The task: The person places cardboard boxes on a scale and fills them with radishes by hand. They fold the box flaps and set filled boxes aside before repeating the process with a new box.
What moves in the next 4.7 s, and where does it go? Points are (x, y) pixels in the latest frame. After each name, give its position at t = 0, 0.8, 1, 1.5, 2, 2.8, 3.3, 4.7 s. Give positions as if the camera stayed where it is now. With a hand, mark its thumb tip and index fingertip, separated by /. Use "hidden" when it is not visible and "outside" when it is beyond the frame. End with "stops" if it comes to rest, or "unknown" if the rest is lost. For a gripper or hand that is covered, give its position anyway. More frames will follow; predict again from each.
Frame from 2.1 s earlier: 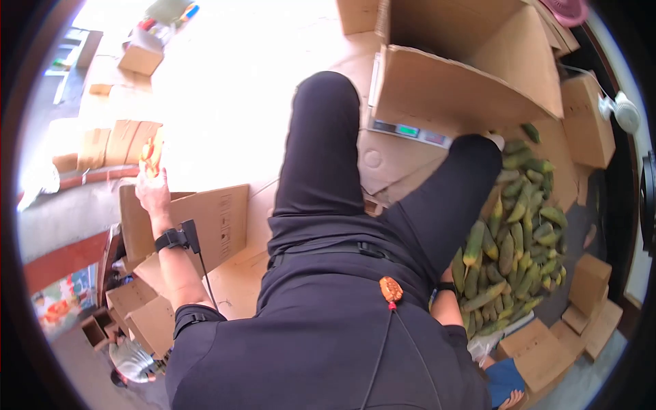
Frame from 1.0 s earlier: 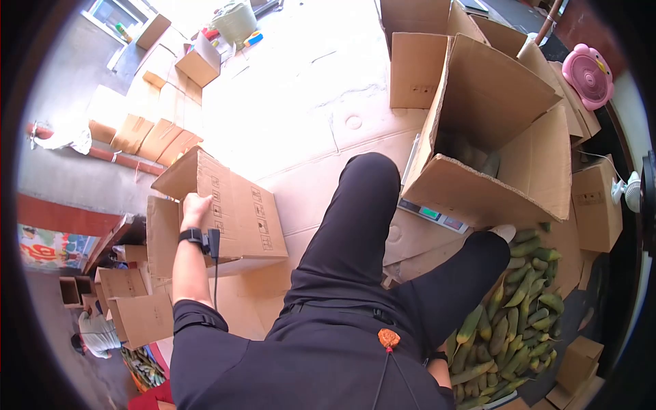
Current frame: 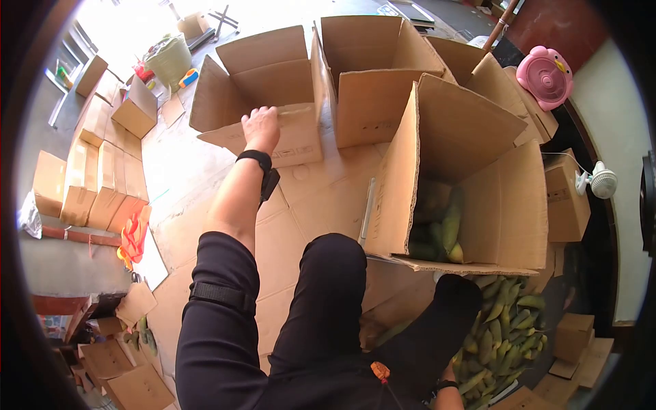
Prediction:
open cardboard box with printed symbols: (261, 100) (265, 99) (265, 99) (265, 99) (265, 99) (265, 99) (265, 99) (255, 177)
open cardboard box of radishes: (456, 184) (456, 184) (462, 185) (436, 179) (295, 218) (185, 351) (181, 368) hidden
left hand: (270, 120)/(273, 117) (433, 162)/(409, 135) (427, 171)/(413, 148) (361, 179)/(352, 185) (203, 276)/(212, 273) (160, 383)/(159, 384) (178, 233)/(168, 210) (248, 224)/(246, 221)
right hand: (443, 351)/(440, 345) (552, 264)/(545, 261) (544, 232)/(540, 232) (523, 230)/(528, 233) (419, 223)/(421, 215) (226, 299)/(234, 296) (270, 275)/(278, 279) (275, 256)/(278, 252)

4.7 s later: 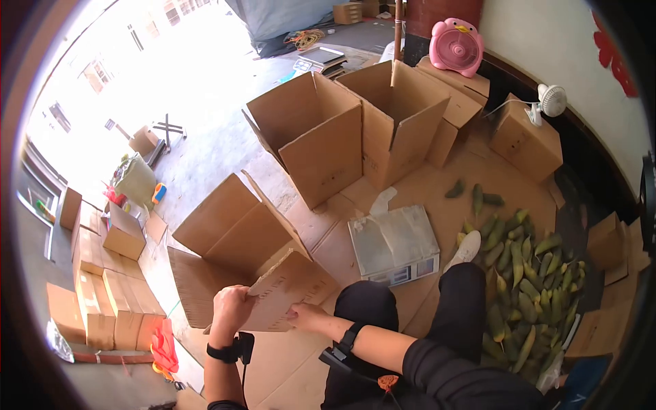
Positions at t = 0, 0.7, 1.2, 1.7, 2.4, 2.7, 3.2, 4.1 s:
open cardboard box with printed symbols: (246, 261) (250, 264) (274, 214) (408, 166) (413, 195) (407, 195) (416, 197) (413, 195)
left hand: (253, 299)/(251, 297) (274, 347)/(271, 341) outside/(341, 399) (472, 319)/(499, 289) (461, 265)/(463, 260) (453, 259)/(454, 256) (468, 261)/(468, 256) (421, 267)/(420, 262)
right hand: (288, 318)/(291, 314) (300, 316)/(298, 314) (349, 296)/(352, 294) (445, 258)/(446, 256) (422, 261)/(425, 256) (410, 264)/(416, 254) (417, 263)/(426, 255) (414, 266)/(429, 253)

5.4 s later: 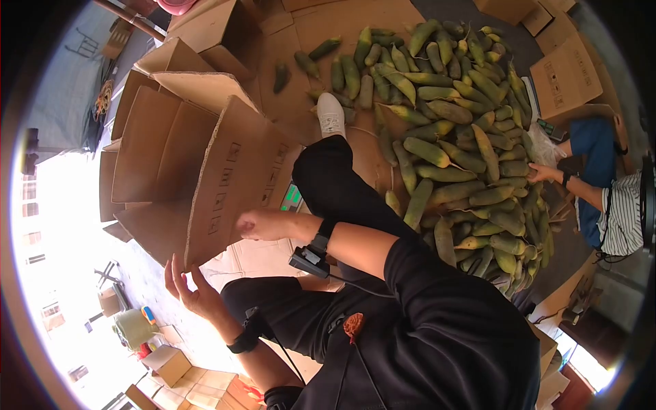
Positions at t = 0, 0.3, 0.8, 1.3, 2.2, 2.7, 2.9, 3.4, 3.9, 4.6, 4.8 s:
open cardboard box with printed symbols: (200, 169) (201, 171) (214, 175) (211, 169) (204, 164) (175, 172) (168, 177) (179, 172) (199, 167) (206, 171) (206, 170)
green radish: (418, 203) (418, 203) (418, 203) (435, 177) (404, 175) (368, 127) (319, 62) (164, 159) hidden hidden hidden
slender dark green radish: (456, 192) (456, 192) (456, 192) (456, 192) (456, 192) (456, 192) (456, 192) (456, 192) (456, 192) (456, 192) (409, 204)
left hand: (190, 267)/(176, 256) (188, 265)/(178, 254) (182, 263)/(176, 254) (180, 263)/(174, 254) (179, 264)/(176, 256) (184, 261)/(182, 259) (185, 255)/(180, 256) (198, 255)/(196, 262) (199, 253)/(198, 260) (194, 251)/(193, 257) (193, 251)/(192, 257)
right hand: (244, 237)/(241, 229) (265, 172)/(258, 167) (419, 193)/(420, 195) (408, 230)/(407, 230) (403, 216)/(400, 212) (405, 120)/(412, 103) (356, 63)/(366, 27) (170, 174)/(159, 158) (192, 167)/(197, 171) (389, 157)/(389, 143) (441, 227)/(438, 212)

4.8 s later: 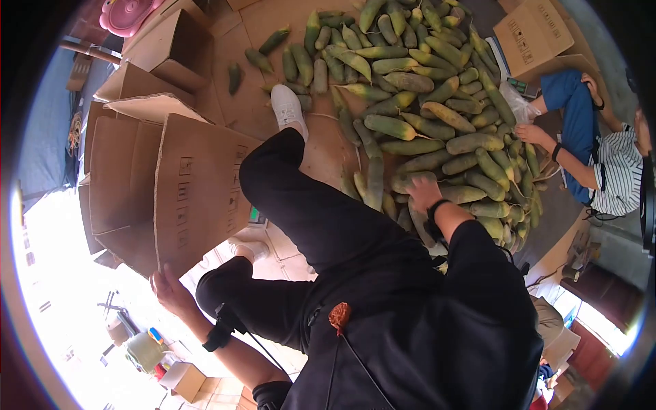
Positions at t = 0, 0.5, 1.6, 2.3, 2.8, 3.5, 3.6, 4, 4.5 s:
open cardboard box with printed symbols: (164, 187) (168, 186) (168, 184) (144, 191) (135, 201) (152, 190) (156, 192) (161, 188) (171, 186)
slender dark green radish: (375, 182) (329, 159) stops
green radish with pale tip: (461, 194) (461, 194) (450, 191) (327, 164) (132, 76) hidden hidden hidden hidden
right hand: (413, 201)/(408, 186) (426, 208)/(428, 200) (426, 206)/(423, 199) (398, 134)/(403, 105) (75, 131)/(68, 57) (148, 192)/(150, 183) (147, 196)/(149, 186) (202, 132)/(197, 126) (411, 155)/(414, 153)

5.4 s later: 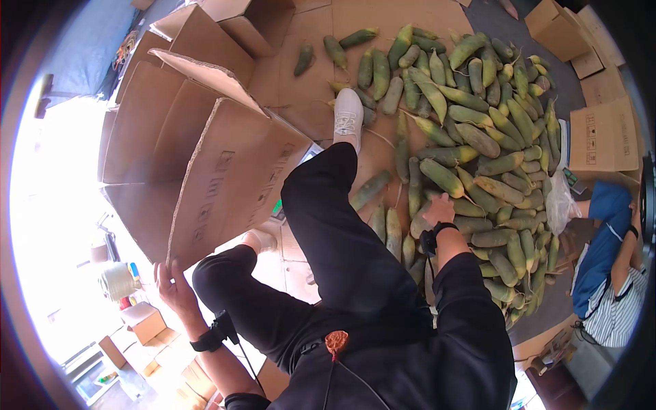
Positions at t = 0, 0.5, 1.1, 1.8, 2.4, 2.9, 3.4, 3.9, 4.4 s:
open cardboard box with printed symbols: (200, 159) (182, 165) (163, 178) (183, 178) (197, 173) (202, 171) (204, 173) (201, 170) (205, 167)
thick dusty green radish: (423, 219) (418, 240) (107, 397) hidden hidden hidden hidden hidden hidden
long dusty green radish: (434, 282) (434, 282) (434, 282) (434, 282) (434, 282) (434, 282) (434, 282) (440, 262) (440, 256)
left hand: (173, 262)/(174, 265) (175, 262)/(176, 268) (173, 264)/(173, 273) (176, 263)/(177, 265) (177, 260)/(176, 265) (170, 253)/(157, 242) (167, 246)/(160, 237) stops
right hand: (427, 217)/(434, 197) (422, 238)/(433, 220) (385, 167)/(432, 109) (169, 178)/(165, 174) (388, 169)/(385, 165) (429, 246)/(429, 246) (452, 261)/(454, 263) (429, 268)/(445, 256) (422, 261)/(425, 252)

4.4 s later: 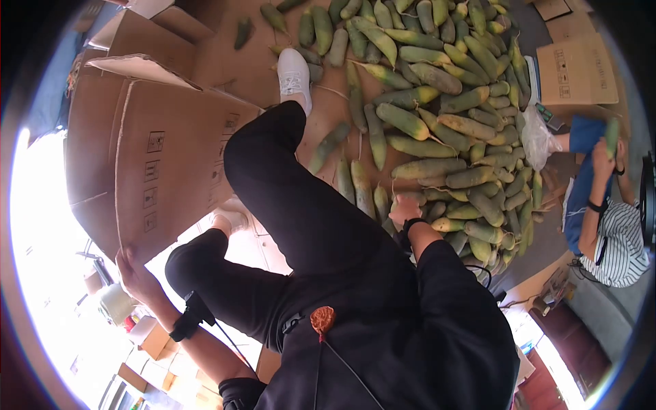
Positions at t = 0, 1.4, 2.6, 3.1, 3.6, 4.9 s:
open cardboard box with printed symbols: (149, 159) (110, 206) (150, 174) (147, 171) (154, 169) (129, 181)
long dusty green radish: (410, 201) (86, 58) hidden hidden hidden hidden
small yellow-green radish: (448, 224) (448, 224) (448, 224) (448, 224) (448, 224) (431, 207)
left hand: (128, 249)/(125, 244) (125, 254)/(125, 259) (128, 252)/(129, 250) (127, 254)/(129, 253) (127, 255)/(131, 256) (129, 256)/(132, 265)

